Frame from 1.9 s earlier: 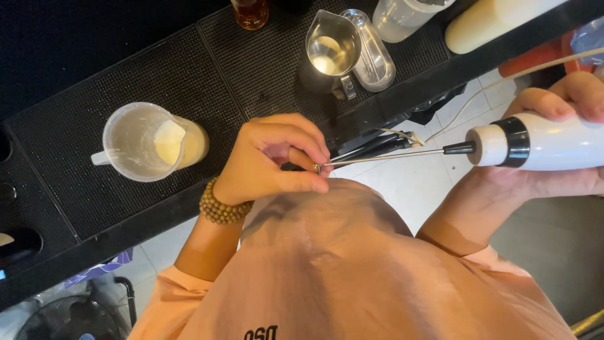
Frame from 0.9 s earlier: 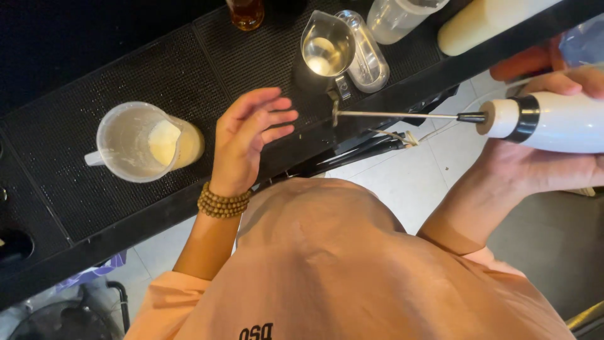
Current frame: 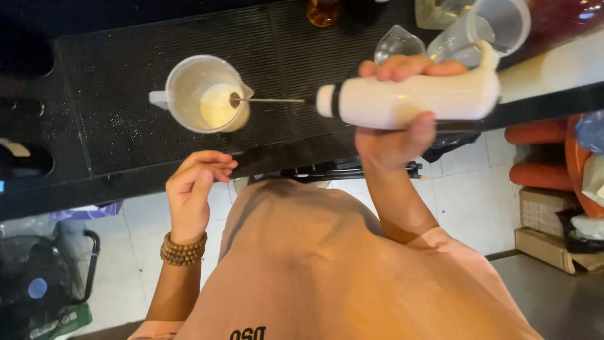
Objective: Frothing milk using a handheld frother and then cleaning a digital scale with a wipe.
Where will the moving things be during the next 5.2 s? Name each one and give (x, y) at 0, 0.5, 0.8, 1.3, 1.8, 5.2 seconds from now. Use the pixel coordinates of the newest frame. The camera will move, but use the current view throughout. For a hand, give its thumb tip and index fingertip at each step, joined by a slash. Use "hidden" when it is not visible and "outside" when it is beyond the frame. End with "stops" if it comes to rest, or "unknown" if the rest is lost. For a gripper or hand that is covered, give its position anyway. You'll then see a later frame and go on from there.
white handheld milk frother: (406, 100) (234, 85) (322, 100) (580, 100) (543, 47) (229, 98)
left hand: (213, 170)/(226, 175) (142, 179)/(148, 171) (139, 166)/(145, 163) (218, 187)/(222, 184) (269, 197)/(271, 188) unknown
right hand: (424, 119)/(430, 80) (207, 100)/(228, 66) (328, 111)/(350, 79) outside (541, 23)/(591, 49) (207, 99)/(227, 79)

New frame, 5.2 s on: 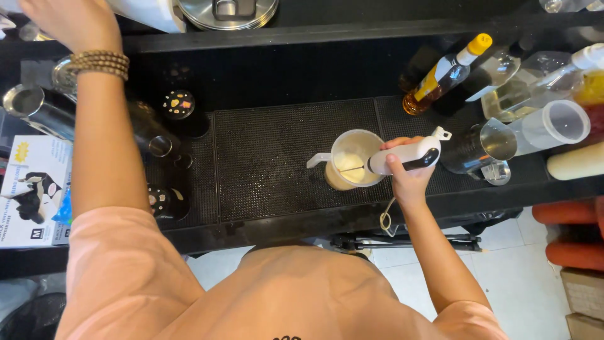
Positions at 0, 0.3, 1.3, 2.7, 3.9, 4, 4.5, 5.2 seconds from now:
white handheld milk frother: (408, 156) (398, 152) (396, 138) (405, 147) (593, 242) outside outside (603, 227)
translucent plastic measuring jug with milk: (354, 160) (354, 160) (354, 160) (355, 162) (466, 185) (471, 184) (480, 184) (474, 179)
white paper wipe: hidden hidden (280, 239) (317, 200) hidden hidden hidden hidden
right hand: (388, 156)/(407, 143) (378, 152)/(394, 140) (371, 144)/(382, 134) (385, 144)/(398, 137) (551, 228)/(601, 224) (569, 228)/outside (570, 232)/outside (558, 225)/outside

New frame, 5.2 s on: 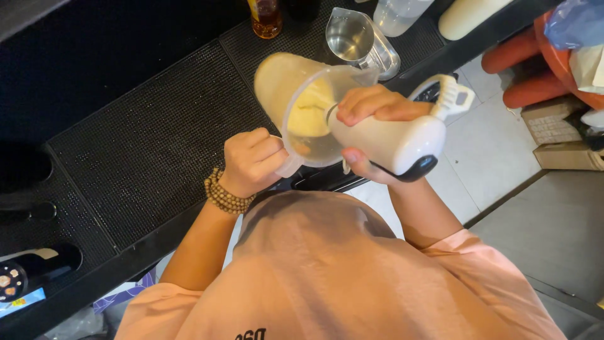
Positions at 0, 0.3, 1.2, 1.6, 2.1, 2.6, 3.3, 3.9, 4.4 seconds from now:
white handheld milk frother: (387, 140) (383, 152) (428, 140) (432, 141) (448, 147) (541, 110) outside outside outside
translucent plastic measuring jug with milk: (310, 107) (318, 105) (326, 107) (321, 104) (324, 103) (328, 106) (276, 96) stops
white paper wipe: hidden hidden hidden hidden hidden (290, 174) (260, 156) (229, 202) (238, 218)
left hand: (294, 155)/(286, 154) (297, 146)/(291, 146) (306, 146)/(295, 151) (301, 142)/(285, 153) (307, 142)/(292, 151) (317, 148)/(304, 143) (274, 130)/(259, 130) (213, 176)/(211, 175) (217, 190)/(223, 197)
right hand: (344, 155)/(383, 116) (349, 163)/(389, 127) (396, 149)/(442, 118) (399, 148)/(444, 118) (412, 167)/(460, 121) (586, 126)/(589, 91) outside outside outside

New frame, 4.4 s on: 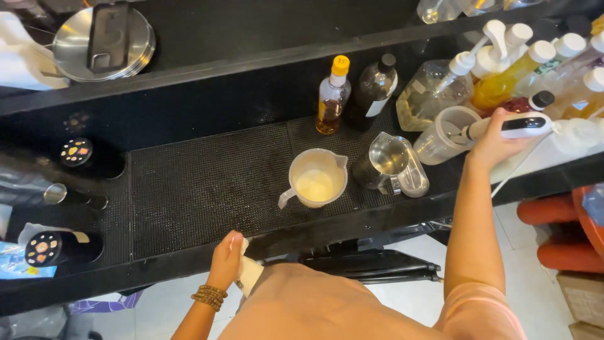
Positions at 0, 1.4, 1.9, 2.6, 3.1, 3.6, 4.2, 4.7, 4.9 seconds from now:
white handheld milk frother: (510, 127) (562, 136) (562, 194) (569, 164) (584, 166) (543, 328) (437, 327) (347, 307) (308, 298)
white paper wipe: (248, 270) (234, 270) (222, 276) (207, 282) (209, 279) (210, 286) (184, 315) outside outside
left hand: (242, 237)/(244, 245) (240, 241)/(237, 249) (231, 246)/(225, 257) (220, 253)/(214, 262) (222, 249)/(217, 259) (229, 262)/(221, 266) (204, 287)/(197, 290) outside outside
right hand: (502, 110)/(526, 112) (560, 117)/(590, 124) (572, 178)/(586, 183) (580, 147)/outside (603, 156)/outside outside outside/(442, 321) (371, 316)/(370, 294) (319, 304)/(317, 283)

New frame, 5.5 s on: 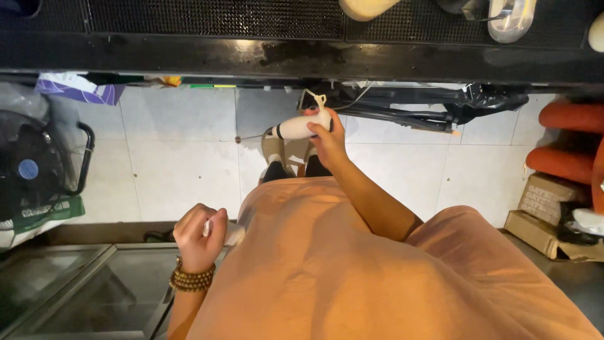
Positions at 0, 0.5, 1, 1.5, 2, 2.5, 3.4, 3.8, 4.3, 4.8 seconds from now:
white handheld milk frother: (302, 127) (307, 113) (304, 114) (315, 94) (337, 91) stops
translucent plastic measuring jug with milk: (366, 8) (366, 8) (366, 8) (366, 8) (366, 8) (366, 8) outside (225, 72) (154, 200) (134, 243)
white paper wipe: (229, 232) (189, 215) (178, 213) (174, 220) (300, 179) (487, 149) hidden hidden hidden hidden
squeeze bottle of cream-colored liquid: (597, 33) (597, 33) (597, 33) (597, 33) (597, 33) (597, 33) (597, 33) outside outside (269, 80)
left hand: (220, 206)/(214, 218) (189, 187)/(183, 196) (179, 185)/(172, 194) (176, 192)/(170, 201) (321, 147)/(318, 144) (397, 153)/(399, 146) outside (156, 120)/(183, 119) (118, 238)/(142, 229) (126, 276)/(145, 266)
right hand: (309, 125)/(316, 109) (315, 111)/(327, 98) (313, 111)/(324, 99) (320, 99)/(339, 84) (307, 183)/(307, 163) (484, 156)/(488, 154) (580, 74)/outside outside (555, 83)/outside (258, 110)/(269, 56)

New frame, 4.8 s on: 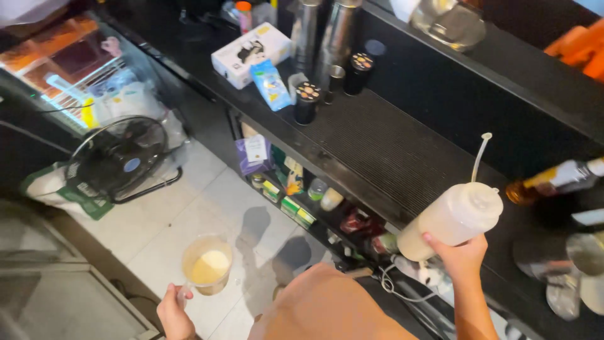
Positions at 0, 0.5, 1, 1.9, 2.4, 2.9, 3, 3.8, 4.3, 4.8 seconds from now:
translucent plastic measuring jug with milk: (208, 264) (89, 332) outside outside outside outside outside outside hidden hidden
squeeze bottle of cream-colored liquid: (451, 221) (283, 142) (124, 108) outside outside outside outside hidden hidden hidden
left hand: (168, 287)/(186, 292) outside outside outside outside outside outside (99, 300)/(93, 296) (177, 160)/(184, 162) (193, 138)/(198, 154)
right hand: (426, 232)/(449, 212) (275, 164)/(280, 140) (134, 133)/(121, 105) outside outside outside outside outside (126, 176)/(126, 182) (206, 129)/(211, 128)

